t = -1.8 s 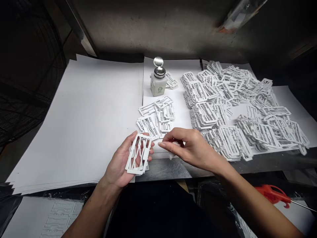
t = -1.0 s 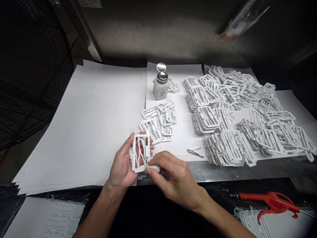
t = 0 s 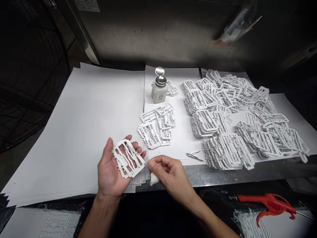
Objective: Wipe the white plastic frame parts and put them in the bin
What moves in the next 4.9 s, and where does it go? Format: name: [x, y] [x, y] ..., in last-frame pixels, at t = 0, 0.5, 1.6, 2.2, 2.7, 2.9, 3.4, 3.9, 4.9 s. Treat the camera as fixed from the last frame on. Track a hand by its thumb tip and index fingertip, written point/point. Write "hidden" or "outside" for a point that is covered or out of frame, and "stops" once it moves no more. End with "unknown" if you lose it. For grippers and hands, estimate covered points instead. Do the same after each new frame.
stack of white plastic frames: [128, 159] [127, 158] [138, 165] [136, 161] [134, 159] [136, 160] [145, 163] [144, 167] [125, 157]
white cotton wad: [154, 178] [162, 156] [168, 145] [170, 161] [171, 170] [171, 167] [159, 183] [154, 146] [160, 146]
white plastic frame: [150, 135] [150, 135] [156, 160] [150, 153] [149, 152] [155, 151] [151, 161] [146, 166] [125, 156]
left hand: [116, 141]/[132, 137] [133, 145]/[132, 137] [157, 158]/[150, 146] [149, 153]/[143, 142] [148, 152]/[141, 141] [149, 150]/[144, 142] [151, 150]/[153, 146] [137, 148]/[148, 145] [116, 142]/[130, 136]
right hand: [148, 162]/[147, 169] [160, 142]/[161, 150] [162, 147]/[161, 141] [168, 163]/[165, 159] [169, 164]/[168, 167] [166, 163]/[167, 168] [155, 188]/[155, 191] [155, 147]/[151, 142] [157, 147]/[159, 144]

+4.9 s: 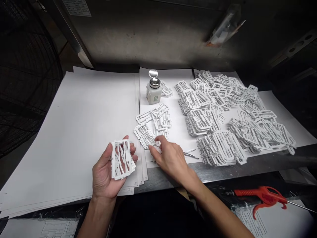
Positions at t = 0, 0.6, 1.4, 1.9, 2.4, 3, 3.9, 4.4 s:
stack of white plastic frames: [122, 159] [123, 159] [133, 166] [123, 164] [121, 163] [122, 164] [132, 166] [135, 168]
white cotton wad: [157, 147] [156, 153] [169, 177] [168, 166] [153, 188] [167, 169] [155, 188] [160, 145]
white plastic frame: [146, 136] [146, 137] [152, 157] [145, 159] [142, 158] [144, 159] [135, 163] [138, 166]
left hand: [113, 145]/[126, 138] [115, 146]/[123, 137] [141, 155]/[141, 143] [138, 156]/[131, 144] [136, 155]/[128, 144] [138, 156]/[129, 145] [128, 155]/[140, 149] [130, 158]/[141, 150]
right hand: [153, 147]/[156, 144] [153, 141]/[157, 146] [160, 164]/[164, 167] [169, 164]/[170, 161] [154, 193]/[153, 189] [168, 164]/[168, 165] [150, 192]/[147, 183] [156, 147]/[156, 142]

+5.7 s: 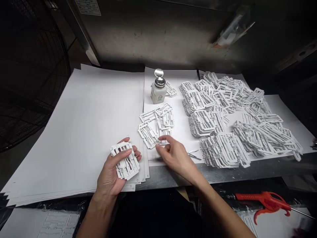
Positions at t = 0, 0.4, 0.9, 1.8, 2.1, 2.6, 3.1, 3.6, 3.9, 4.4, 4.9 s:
stack of white plastic frames: [125, 161] [129, 141] [124, 153] [128, 160] [127, 161] [138, 176] [135, 175] [134, 174] [135, 171] [133, 164] [133, 173]
white cotton wad: [159, 151] [152, 151] [160, 168] [173, 139] [173, 139] [161, 163] [158, 168] [160, 168] [162, 165] [162, 163] [164, 161]
white plastic frame: [148, 136] [144, 138] [147, 150] [153, 156] [152, 156] [157, 156] [154, 159] [152, 160] [154, 159] [154, 168] [154, 170]
left hand: [131, 150]/[129, 139] [143, 138]/[135, 130] [142, 153]/[132, 140] [147, 157]/[135, 144] [147, 157]/[136, 145] [146, 170]/[143, 157] [142, 167]/[141, 157] [141, 165]/[142, 156] [145, 169]/[146, 155] [152, 165]/[144, 153] [150, 166]/[144, 151]
right hand: [157, 146]/[156, 144] [152, 143]/[154, 143] [156, 157]/[157, 157] [170, 134]/[168, 136] [169, 135]/[169, 138] [161, 156]/[157, 154] [159, 164]/[154, 158] [160, 163]/[154, 161] [161, 156]/[155, 156] [159, 152]/[152, 152] [161, 151]/[152, 151]

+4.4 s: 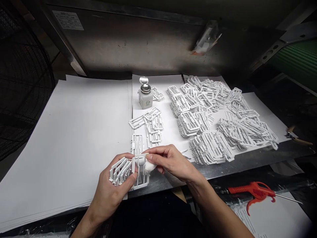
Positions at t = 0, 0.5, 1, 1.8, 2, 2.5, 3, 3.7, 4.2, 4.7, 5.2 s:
stack of white plastic frames: [121, 171] [121, 180] [121, 183] [120, 184] [121, 184] [120, 185] [120, 184] [124, 181] [119, 173] [115, 173] [117, 170]
white cotton wad: [150, 167] [151, 164] [150, 164] [151, 175] [152, 177] [154, 178] [157, 178] [154, 162] [144, 183] [151, 186] [151, 185]
white plastic frame: [140, 172] [141, 175] [141, 176] [141, 180] [141, 181] [140, 182] [140, 180] [145, 179] [139, 168] [137, 167] [141, 164]
left hand: [140, 170]/[133, 158] [138, 171]/[133, 157] [138, 173]/[135, 157] [138, 177]/[135, 159] [138, 178]/[136, 160] [136, 178]/[134, 159] [137, 177]/[134, 160] [140, 169]/[135, 157] [135, 163]/[128, 153] [131, 163]/[124, 152] [132, 161]/[125, 151]
right hand: [146, 156]/[140, 157] [148, 155]/[140, 156] [147, 155]/[140, 153] [146, 166]/[137, 154] [146, 168]/[136, 156] [150, 169]/[141, 159] [153, 169]/[145, 160] [152, 156]/[151, 152] [142, 188]/[141, 182] [149, 177]/[148, 178] [149, 174]/[151, 180]

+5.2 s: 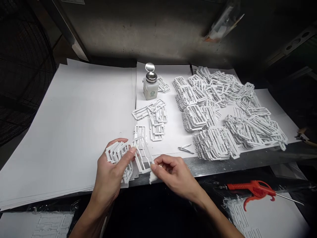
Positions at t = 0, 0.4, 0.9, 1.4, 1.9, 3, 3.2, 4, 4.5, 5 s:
stack of white plastic frames: [119, 159] [129, 164] [131, 167] [131, 167] [130, 167] [129, 161] [129, 161] [128, 158] stops
white cotton wad: [154, 177] [149, 182] [149, 143] [140, 142] [144, 142] [148, 168] [151, 167] [144, 161] [144, 170] [137, 174]
white plastic frame: [143, 155] [133, 160] [134, 166] [134, 166] [133, 165] [133, 158] [132, 158] [131, 156] stops
left hand: [135, 151]/[128, 141] [126, 148]/[136, 141] [127, 152]/[139, 147] [128, 152]/[137, 147] [129, 151]/[138, 148] [126, 146]/[138, 143] [126, 147]/[137, 143] [124, 145]/[136, 140] [121, 144]/[131, 137] [121, 146]/[130, 137]
right hand: [152, 166]/[153, 171] [143, 185]/[140, 179] [148, 145]/[147, 138] [141, 144]/[140, 141] [143, 143]/[142, 142] [148, 170]/[145, 168] [151, 170]/[150, 170] [145, 166]/[142, 162] [145, 171]/[140, 168] [139, 177]/[132, 172]

